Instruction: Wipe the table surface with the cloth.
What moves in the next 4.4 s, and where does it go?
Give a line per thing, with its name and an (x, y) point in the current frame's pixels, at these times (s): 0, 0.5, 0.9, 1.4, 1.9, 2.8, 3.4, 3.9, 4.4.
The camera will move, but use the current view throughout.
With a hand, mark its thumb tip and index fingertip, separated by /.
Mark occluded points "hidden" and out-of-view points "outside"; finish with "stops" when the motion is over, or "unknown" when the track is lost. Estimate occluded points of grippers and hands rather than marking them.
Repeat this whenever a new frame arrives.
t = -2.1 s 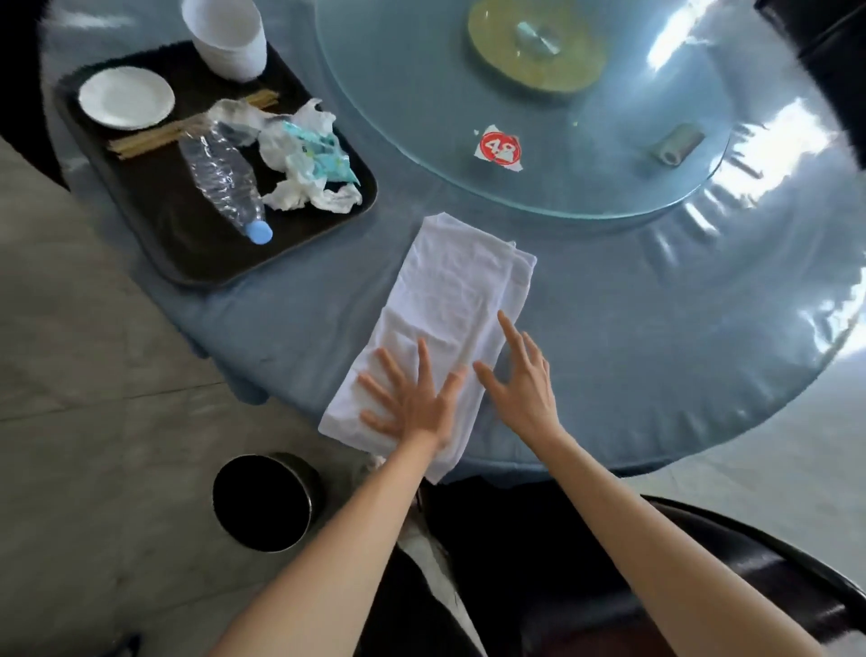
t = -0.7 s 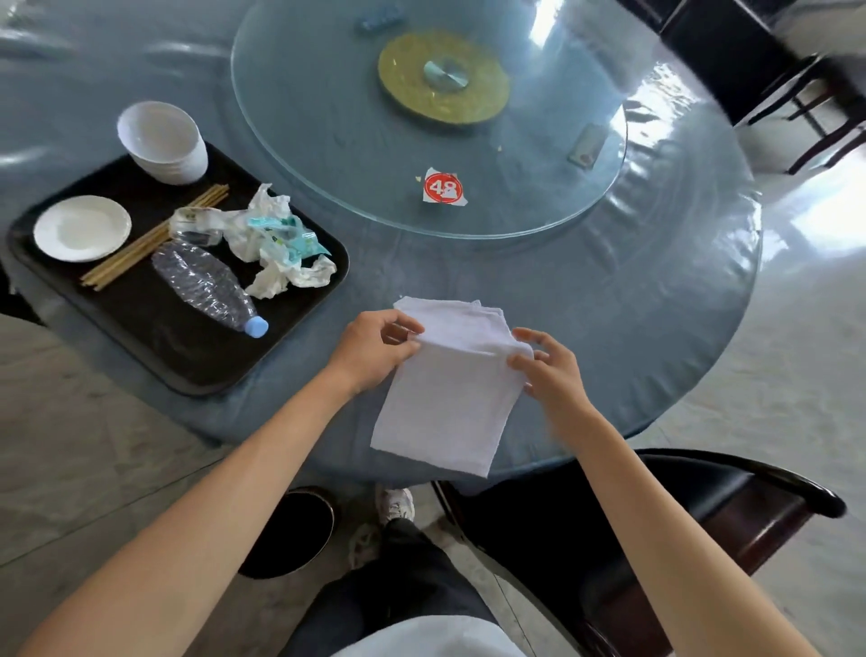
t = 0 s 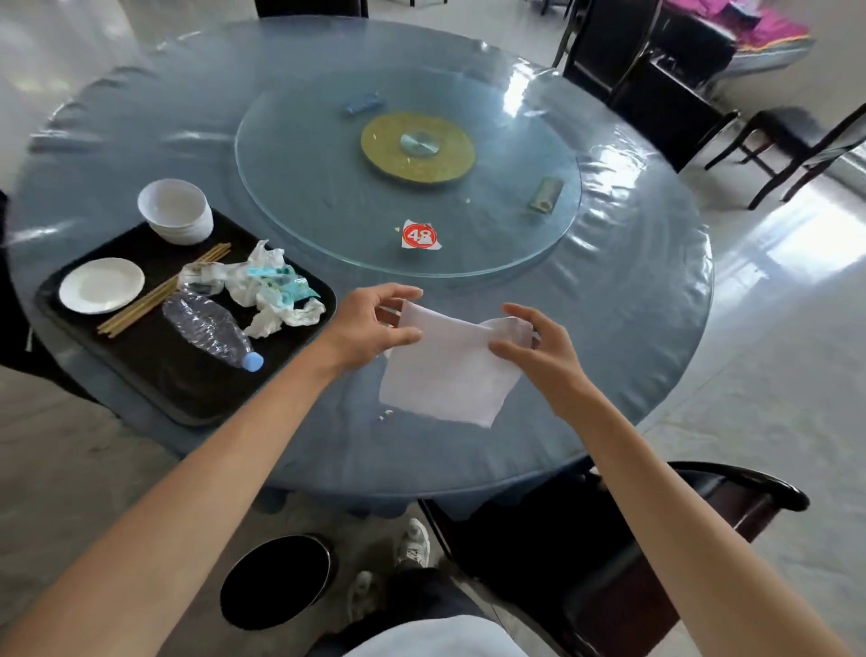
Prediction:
white cloth: (452, 366) (474, 285) (465, 297) (462, 332) (442, 282) (421, 152) (396, 229) (405, 171) (390, 212)
left hand: (419, 337)/(424, 298) (432, 243)/(417, 247) (428, 248)/(422, 239) (426, 338)/(429, 316) (417, 255)/(425, 251) (352, 222)/(352, 205) (338, 211)/(340, 198) (333, 204)/(336, 192) (320, 204)/(320, 194)
right hand: (488, 349)/(498, 311) (513, 267)/(522, 275) (506, 261)/(514, 244) (490, 309)/(483, 288) (434, 299)/(423, 260) (415, 170)/(404, 156) (405, 244)/(389, 243) (396, 176)/(397, 164) (404, 229)/(389, 215)

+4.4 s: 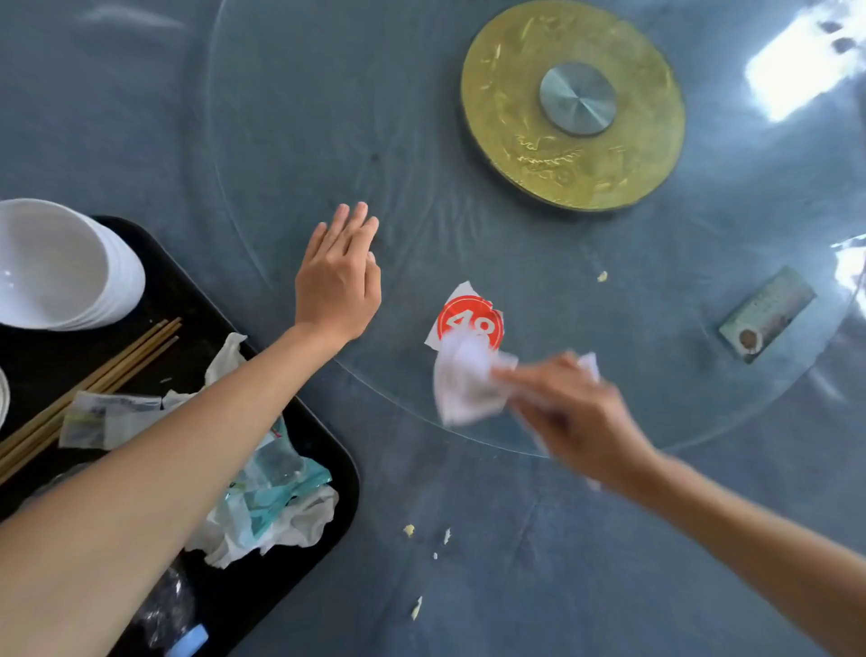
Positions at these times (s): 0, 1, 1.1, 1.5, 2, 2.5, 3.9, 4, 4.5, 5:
white cloth: (501, 386) (572, 261) (605, 204) (475, 442) (581, 201) (556, 264) (546, 285) (635, 182) (476, 388) (507, 398)
left hand: (358, 257)/(362, 225) (441, 285)/(441, 249) (451, 293)/(444, 249) (393, 249)/(403, 209) (441, 296)/(447, 253) (447, 297)/(457, 259) (397, 256)/(411, 219) (438, 275)/(437, 233) (379, 219)/(385, 181) (409, 260)/(415, 216)
right hand: (518, 398)/(494, 374) (579, 267)/(562, 240) (596, 195)/(585, 170) (504, 453)/(451, 450) (578, 208)/(563, 186) (557, 269)/(544, 247) (559, 282)/(526, 260) (633, 166)/(623, 137) (487, 397)/(450, 396) (520, 420)/(474, 405)

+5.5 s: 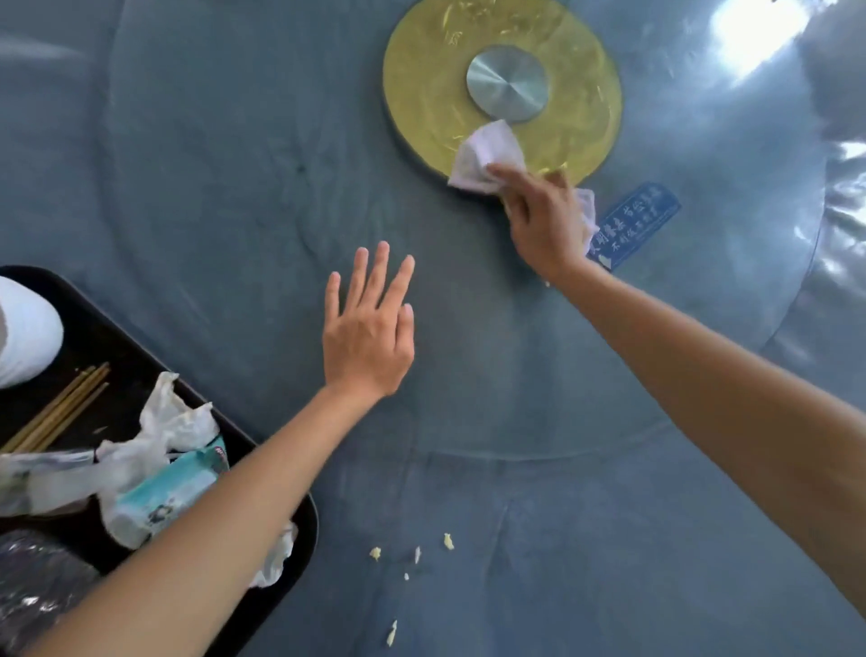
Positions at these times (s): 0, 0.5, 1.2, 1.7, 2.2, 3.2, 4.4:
white cloth: (517, 183) (576, 173) (475, 498) (476, 477) (443, 473) outside outside
glass turntable with yellow centre: (506, 84) (511, 88) (513, 89) (484, 71) stops
left hand: (402, 307)/(404, 260) (377, 293)/(377, 246) (341, 304)/(335, 256) (443, 538)/(443, 451) (378, 504)/(390, 486) outside outside
right hand: (511, 193)/(490, 171) (572, 170)/(554, 153) (506, 518)/(442, 518) (463, 483)/(433, 472) (452, 511)/(430, 493) outside outside

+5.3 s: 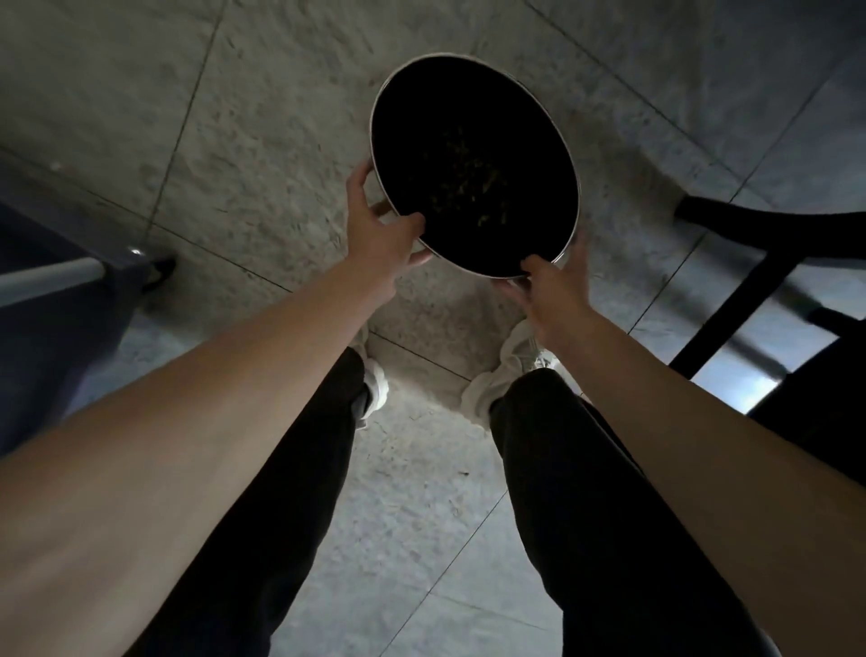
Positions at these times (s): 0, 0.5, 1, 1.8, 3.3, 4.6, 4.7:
round black waste bin: (474, 167) (586, 216) hidden hidden hidden (550, 371) (510, 342)
left hand: (437, 227)/(389, 162) (438, 289)/(366, 172) unknown
right hand: (513, 270)/(558, 218) (577, 372)/(649, 292) unknown

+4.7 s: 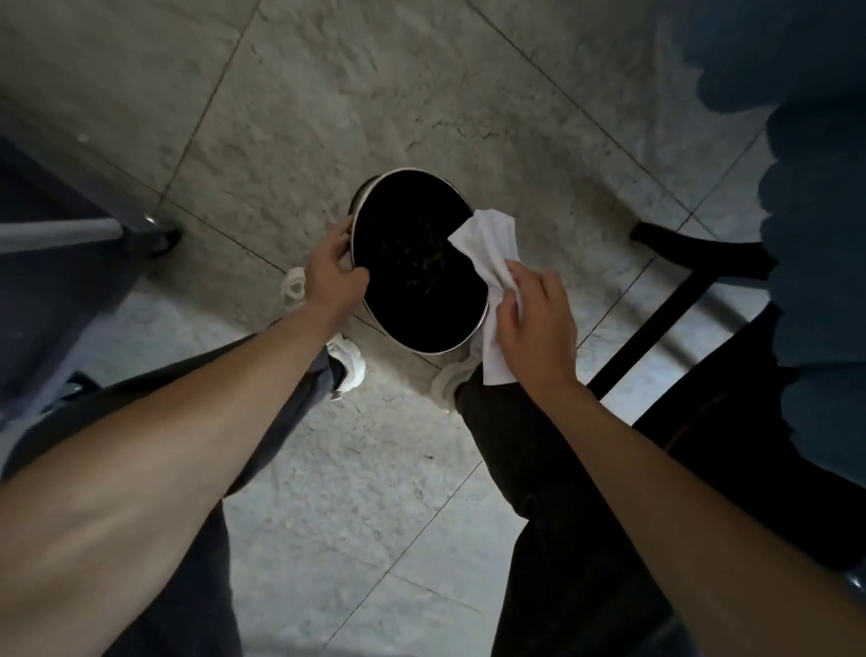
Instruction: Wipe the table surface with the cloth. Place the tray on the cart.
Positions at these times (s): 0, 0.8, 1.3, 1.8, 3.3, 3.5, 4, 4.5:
round black waste bin: (418, 260) (398, 262) stops
left hand: (364, 274)/(362, 230) (490, 285)/(505, 284) unknown
right hand: (512, 294)/(512, 265) (525, 303)/(521, 248) unknown

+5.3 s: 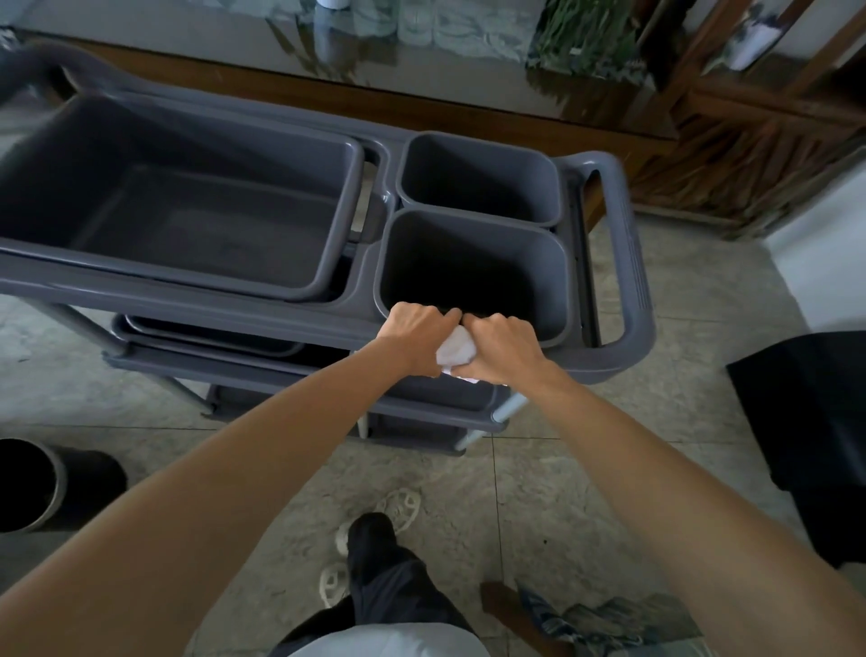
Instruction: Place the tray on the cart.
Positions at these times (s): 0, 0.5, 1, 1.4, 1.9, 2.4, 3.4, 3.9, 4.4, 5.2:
black tray with dishes and litter: outside outside outside outside outside outside outside outside outside (164, 197)
left hand: (444, 367)/(444, 326) (202, 360)/(151, 222) outside unknown
right hand: (445, 368)/(467, 333) (233, 344)/(223, 216) outside unknown

